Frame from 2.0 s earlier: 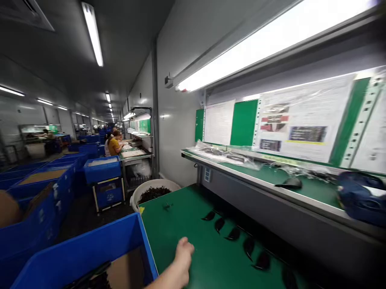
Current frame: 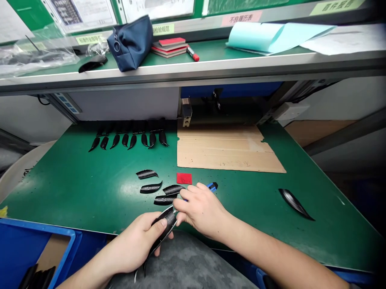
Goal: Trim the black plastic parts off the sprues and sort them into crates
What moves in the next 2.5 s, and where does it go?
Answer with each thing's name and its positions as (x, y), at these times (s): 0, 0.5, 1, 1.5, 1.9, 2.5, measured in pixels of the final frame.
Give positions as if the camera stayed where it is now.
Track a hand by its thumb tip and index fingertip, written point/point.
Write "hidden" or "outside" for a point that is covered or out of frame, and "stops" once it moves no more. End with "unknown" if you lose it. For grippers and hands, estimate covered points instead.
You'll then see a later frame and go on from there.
blue utility knife: (206, 189) (186, 202) (201, 191) (205, 198) (206, 203) hidden
bunch of curved black plastic parts: (160, 230) (160, 217) (157, 220) (161, 221) (166, 224) (166, 226)
left hand: (170, 215)/(174, 234) (165, 206)/(172, 203) (162, 206)/(170, 207) (166, 210)/(173, 217) (169, 215)/(176, 222) (168, 213)/(175, 211)
right hand: (170, 221)/(180, 208) (184, 207)/(175, 207) (168, 224)/(175, 205) (168, 222)/(177, 215) (170, 227)/(180, 221) (186, 230)/(176, 221)

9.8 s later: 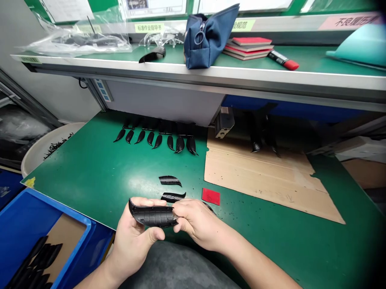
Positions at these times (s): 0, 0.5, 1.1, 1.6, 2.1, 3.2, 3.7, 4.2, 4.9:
blue utility knife: hidden hidden (202, 221) (207, 212) (211, 215) hidden hidden (203, 189) (227, 221)
curved black plastic part: (153, 215) (154, 219) (162, 182) (174, 184) (173, 212) (170, 229) (149, 212) (156, 214) (168, 236)
curved black plastic part: (170, 181) (170, 181) (173, 181) (182, 189) (179, 204) (172, 215) (145, 202) (157, 205) (163, 209)
curved black plastic part: (173, 197) (173, 197) (173, 197) (173, 197) (173, 197) (173, 197) (174, 198) (170, 216) (164, 218)
left hand: (162, 232)/(149, 204) (158, 233)/(148, 206) (166, 187)/(167, 185) (184, 189)/(182, 188) (188, 216)/(188, 200) (181, 227)/(174, 200) (146, 202)/(151, 197) (168, 215)/(167, 206) (167, 230)/(165, 206)
right hand: (173, 228)/(181, 225) (180, 232)/(180, 226) (191, 220)/(199, 226) (195, 211)/(196, 208) (197, 217)/(195, 212) (215, 242)/(200, 227) (185, 205)/(186, 199) (182, 203)/(178, 205) (196, 249)/(186, 220)

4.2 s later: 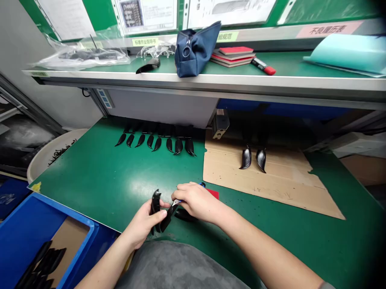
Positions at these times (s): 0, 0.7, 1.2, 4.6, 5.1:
blue utility knife: (199, 186) (222, 214) (220, 217) hidden (103, 216)
curved black plastic part: (155, 210) (165, 228) (164, 216) hidden hidden
curved black plastic part: (157, 205) (167, 208) (167, 220) hidden hidden
curved black plastic part: (169, 215) (165, 216) (163, 227) hidden hidden
left hand: (166, 211)/(165, 204) (164, 223)/(162, 202) (166, 235)/(166, 211) unknown
right hand: (180, 200)/(176, 202) (190, 238)/(183, 215) (185, 238)/(190, 236) unknown

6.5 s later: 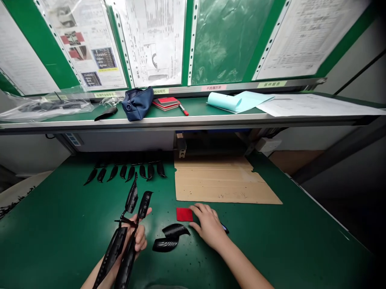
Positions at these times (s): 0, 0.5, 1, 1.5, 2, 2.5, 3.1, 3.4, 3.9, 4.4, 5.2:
red sanding pad: (184, 214) (163, 224) (165, 235) (168, 236) (172, 242) (182, 236) (202, 232) (202, 228) stops
black plastic sprue with molded parts: (127, 222) (124, 240) (141, 241) (148, 234) (152, 232) (159, 234) (157, 248) (170, 258) (153, 257) (144, 227) (81, 258)
left hand: (139, 214)/(152, 208) (144, 232)/(136, 269) (153, 236)/(148, 270) (153, 233)/(149, 269) (155, 229)/(150, 266) (159, 234)/(156, 261) (156, 233)/(159, 221) (175, 248)/(164, 244) (159, 243)/(150, 246) (142, 225)/(147, 232) (106, 236)/(99, 251)
right hand: (194, 220)/(190, 208) (163, 237)/(154, 219) (168, 243)/(158, 229) (170, 245)/(158, 231) (183, 222)/(172, 221) (189, 228)/(173, 228) (203, 226)/(196, 217) (172, 246)/(173, 238) (187, 231)/(185, 234) (160, 229)/(158, 216) (137, 241)/(124, 236)

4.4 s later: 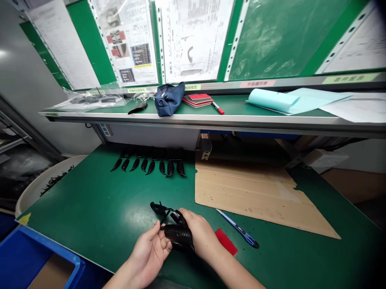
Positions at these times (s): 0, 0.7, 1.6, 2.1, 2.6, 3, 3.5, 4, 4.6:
blue utility knife: (239, 229) (239, 229) (239, 229) (239, 229) (239, 229) (223, 214) (216, 236) (228, 232) (204, 254)
black plastic sprue with molded parts: (169, 223) (135, 235) (152, 227) (99, 196) hidden hidden hidden hidden hidden
bunch of curved black plastic parts: hidden hidden hidden (169, 227) (165, 237) (176, 257) (174, 262) (178, 277) (180, 274)
left hand: (162, 220)/(166, 228) (130, 221)/(123, 233) (153, 227)/(157, 226) (106, 194)/(114, 197) (165, 233)/(174, 229) (175, 239)/(186, 230) (181, 248)/(184, 271) (186, 261)/(193, 288) (189, 257)/(192, 286)
right hand: (179, 228)/(178, 215) (155, 234)/(144, 226) (162, 251)/(160, 243) (166, 228)/(166, 219) unknown

